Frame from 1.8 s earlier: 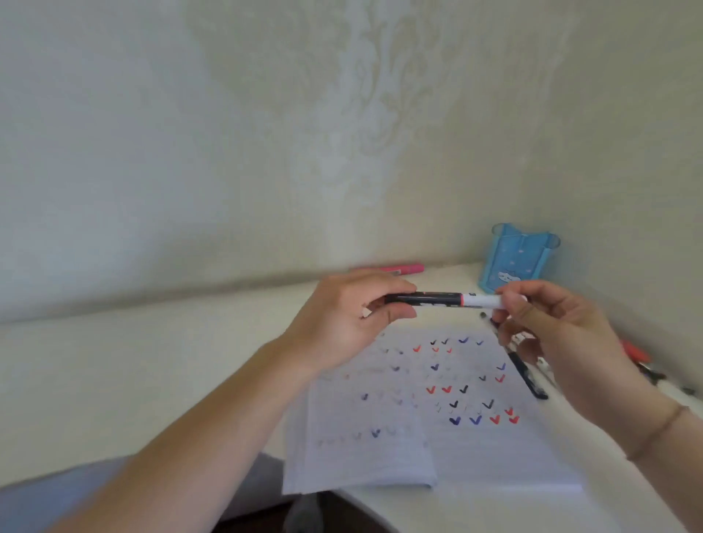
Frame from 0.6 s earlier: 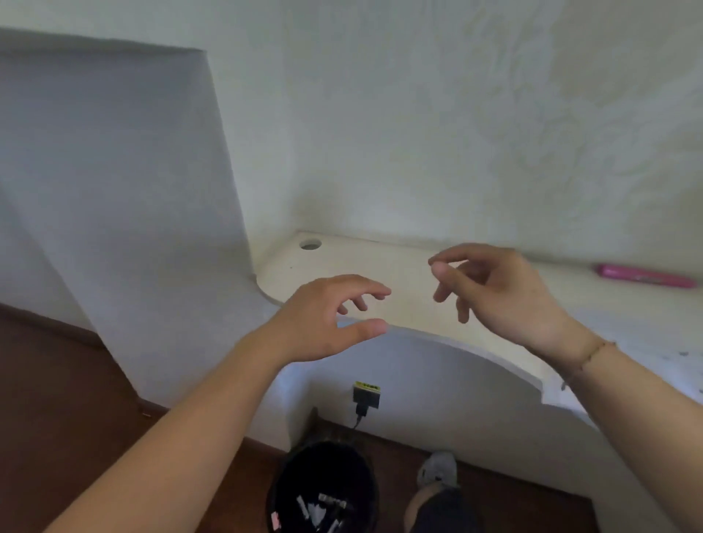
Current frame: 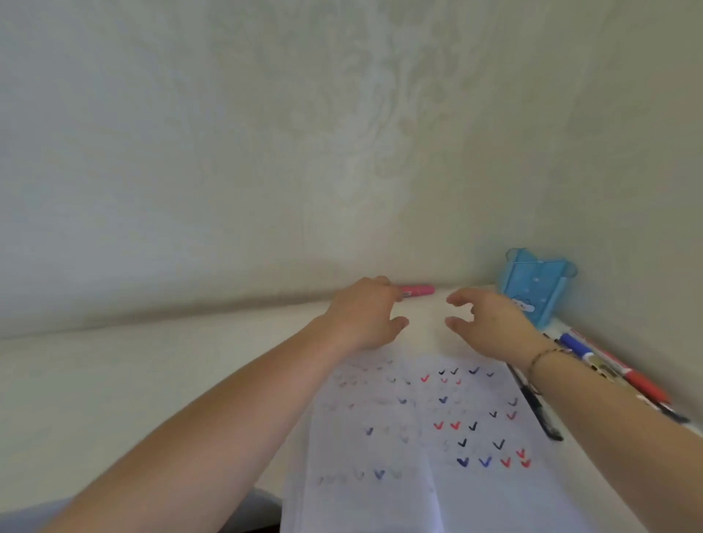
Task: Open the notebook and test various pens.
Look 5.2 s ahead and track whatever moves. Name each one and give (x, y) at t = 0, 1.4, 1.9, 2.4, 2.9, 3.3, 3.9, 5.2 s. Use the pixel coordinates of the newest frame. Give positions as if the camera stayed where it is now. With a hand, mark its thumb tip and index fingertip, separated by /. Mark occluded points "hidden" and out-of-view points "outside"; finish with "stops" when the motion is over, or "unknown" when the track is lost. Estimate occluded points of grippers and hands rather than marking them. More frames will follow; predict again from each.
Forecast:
pink highlighter: (404, 291) (570, 440) (555, 434) (550, 455) (529, 467) (544, 450) (476, 448) (456, 385)
pink highlighter cap: hidden hidden (483, 433) (404, 434) (412, 437) (414, 430) (409, 442) hidden
left hand: (406, 318)/(400, 296) (533, 434)/(534, 446) (556, 466)/(530, 420) (409, 446)/(423, 424) (421, 445)/(434, 421) (423, 441)/(432, 423) (424, 453)/(431, 425) (410, 328)/(433, 374)
right hand: (446, 317)/(446, 298) (515, 398)/(571, 456) (519, 417)/(558, 440) (499, 455)/(522, 466) (480, 475)/(494, 475) (492, 454)/(503, 453) (462, 473)/(456, 442) (477, 374)/(489, 399)

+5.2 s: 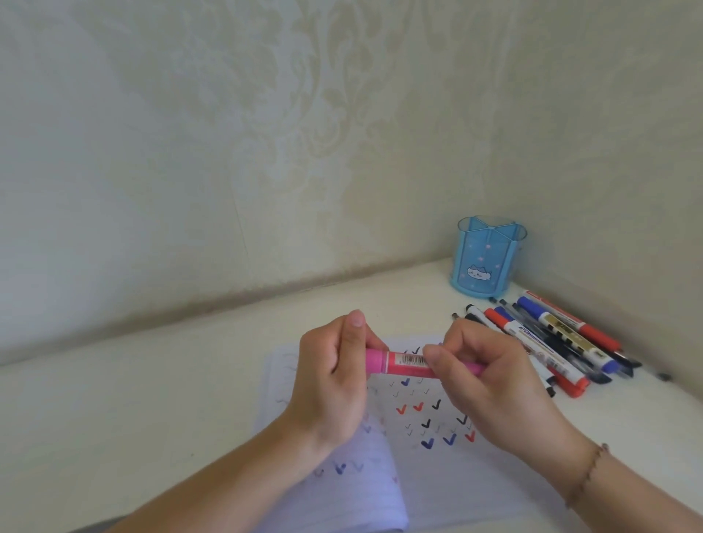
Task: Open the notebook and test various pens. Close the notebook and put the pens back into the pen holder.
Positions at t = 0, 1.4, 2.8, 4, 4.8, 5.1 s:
pink highlighter: (411, 364) outside hidden hidden hidden hidden
blue and white notebook: (387, 431) (387, 431) (387, 438) (215, 353) (206, 340) (206, 340)
blue pen holder: (485, 257) (485, 257) (485, 257) (485, 257) (403, 322) (407, 322)
left hand: (356, 311)/(384, 357) outside outside/(356, 451) (252, 373)/(255, 338) (376, 249)/(382, 243) (391, 266)/(394, 246)
right hand: (426, 350)/(443, 374) outside (469, 378)/(472, 377) (392, 313)/(395, 287) (409, 333)/(426, 320) (455, 302)/(463, 261)

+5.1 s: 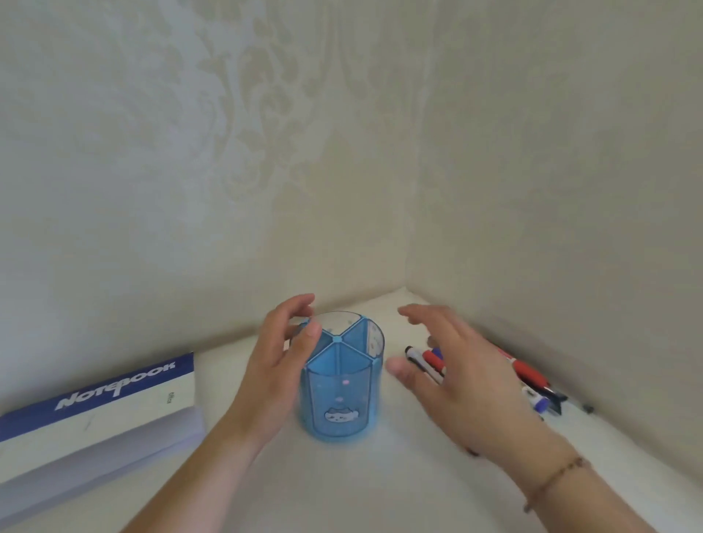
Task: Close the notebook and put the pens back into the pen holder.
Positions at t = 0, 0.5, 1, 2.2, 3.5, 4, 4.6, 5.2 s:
blue pen holder: (341, 379) (339, 380) (362, 400) stops
red-capped white marker: hidden hidden (401, 315) (371, 334) stops
marker with long red cap: (470, 394) (470, 394) hidden (420, 324) (348, 323) stops
blue-capped white marker: hidden hidden hidden (477, 388) (480, 302) (380, 331) stops
blue marker with gold label: (499, 368) (499, 368) (499, 368) (499, 368) (499, 368) (499, 368) (498, 347) (407, 325)
left hand: (313, 326)/(321, 297) (303, 325)/(324, 298) (329, 330)/(353, 318) (328, 337)/(351, 319) (330, 338)/(346, 314) (329, 336)/(345, 313) (329, 341)/(343, 323) (328, 338)/(340, 320)
right hand: (383, 362)/(392, 312) (447, 350)/(436, 330) (413, 316)/(432, 284) (452, 319)/(426, 314) (501, 279)/(535, 237) (464, 300)/(460, 300) (489, 339)/(498, 343) (445, 315)/(437, 295)

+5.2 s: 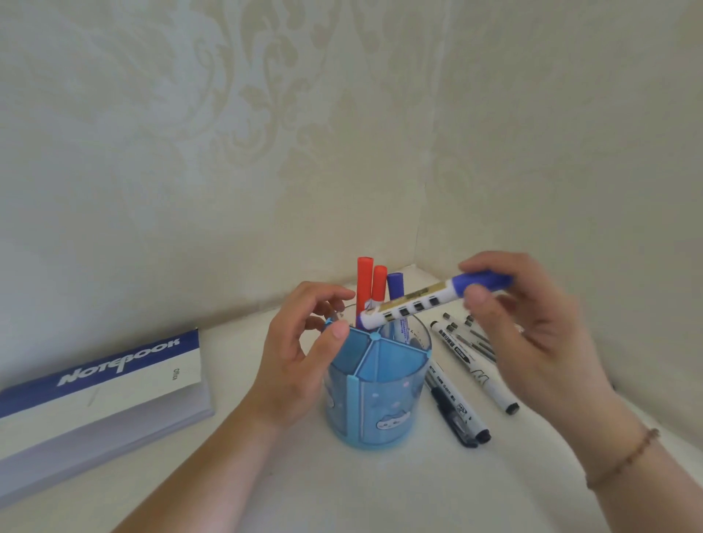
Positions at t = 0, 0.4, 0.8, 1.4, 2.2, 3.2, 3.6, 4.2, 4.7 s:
slim red-capped marker: hidden hidden (525, 341) (510, 242) (366, 335) stops
blue marker with gold label: (434, 297) (360, 284) stops
black-capped white marker: (457, 401) (457, 401) (457, 401) (457, 401) (457, 401) (457, 401) (470, 411) (407, 309) (407, 309)
black gel pen: (444, 407) (444, 407) (444, 407) (444, 407) (444, 407) (444, 407) (444, 407) (444, 407) (489, 303)
left hand: (342, 313)/(354, 295) (340, 313)/(353, 293) (334, 312)/(350, 293) (333, 309)/(347, 289) (328, 307)/(341, 284) (344, 320)/(346, 277) (345, 324)/(348, 282) (337, 314)/(349, 278) (334, 313)/(347, 285)
right hand: (472, 288)/(465, 265) (486, 274)/(469, 247) (537, 349)/(534, 333) (546, 223)/(591, 211) (477, 362)/(495, 366) (454, 295)/(453, 279) (434, 363)/(424, 324) (469, 290)/(472, 276) (497, 307)/(477, 286)

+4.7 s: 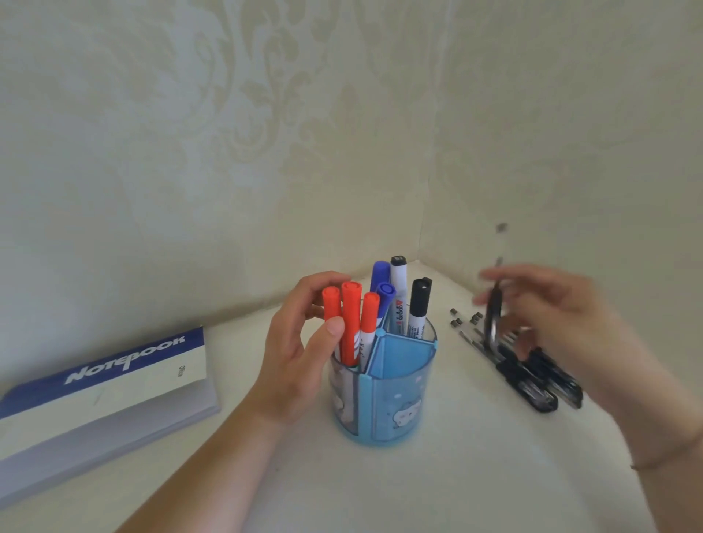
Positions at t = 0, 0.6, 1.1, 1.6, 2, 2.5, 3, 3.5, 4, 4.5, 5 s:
blue pen holder: (380, 379) (380, 381) (380, 381) (379, 384) (380, 375) (379, 365) stops
black gel pen: (495, 297) (434, 326) (392, 311) stops
black gel pen: hidden hidden hidden (508, 347) (492, 301) (468, 305) (427, 316) stops
black gel pen: hidden hidden hidden (504, 369) (504, 369) (504, 369) (503, 360) (494, 333) (533, 248) (371, 341) (371, 341)
black gel pen: hidden hidden hidden hidden hidden hidden hidden hidden hidden (509, 352) (508, 265)
left hand: (339, 309)/(352, 280) (345, 305)/(352, 280) (338, 306)/(348, 278) (371, 340)/(333, 259) (392, 353)/(328, 250) (380, 346)/(344, 262) (362, 332)/(334, 258) (361, 332)/(335, 258) (362, 334)/(336, 260) (346, 321)/(321, 256) (363, 340)/(332, 258)
right hand: (503, 301)/(483, 280) (461, 287)/(454, 282) (501, 359)/(505, 357) (485, 355)/(497, 345) (495, 304)/(490, 310) (496, 301)/(474, 279) (486, 353)/(496, 353) (495, 299)/(482, 294) (494, 268)/(481, 252) (502, 339)/(516, 347) (528, 257)/(529, 269)

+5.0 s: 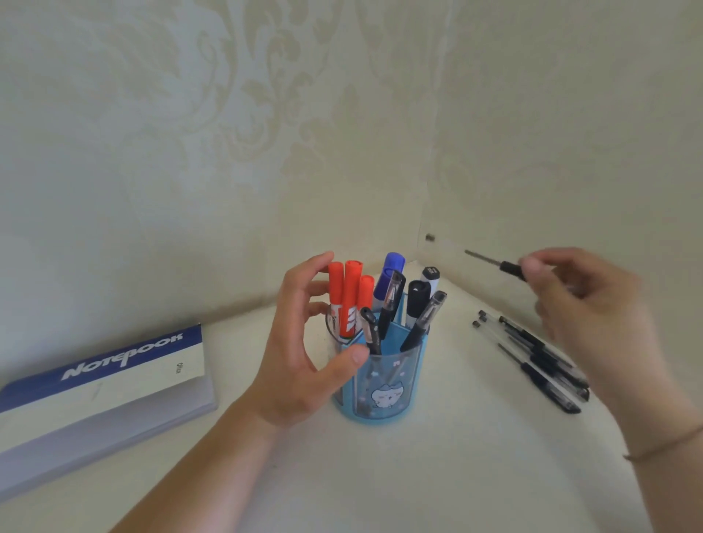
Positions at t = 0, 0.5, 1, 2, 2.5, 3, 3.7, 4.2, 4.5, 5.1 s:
blue pen holder: (376, 363) (378, 365) (380, 364) (384, 364) (385, 364) (391, 362) (385, 360) stops
black gel pen: (505, 266) (447, 302) (399, 332) hidden hidden hidden hidden hidden hidden hidden
black gel pen: hidden hidden (537, 360) (542, 253) (494, 274) hidden hidden hidden hidden hidden
black gel pen: hidden hidden hidden hidden hidden (536, 346) (526, 249) (480, 277) (425, 302) hidden
black gel pen: hidden hidden hidden hidden hidden (555, 365) (555, 365) (555, 365) (555, 365) (515, 347)
left hand: (361, 338)/(331, 257) (375, 347)/(335, 259) (374, 344)/(337, 263) (406, 323)/(347, 272) (388, 325)/(362, 272) (404, 330)/(400, 285) (407, 331)/(408, 300) (415, 344)/(404, 289) (413, 345)/(398, 279) (392, 344)/(386, 278)
right hand: (525, 257)/(526, 269) (451, 287)/(466, 237) (496, 367)/(518, 363) (517, 265)/(497, 279) (483, 275)/(478, 280) (507, 316)/(521, 325) (524, 270)/(507, 246) (471, 274)/(541, 210) (425, 309)/(410, 261) (525, 342)/(527, 343)

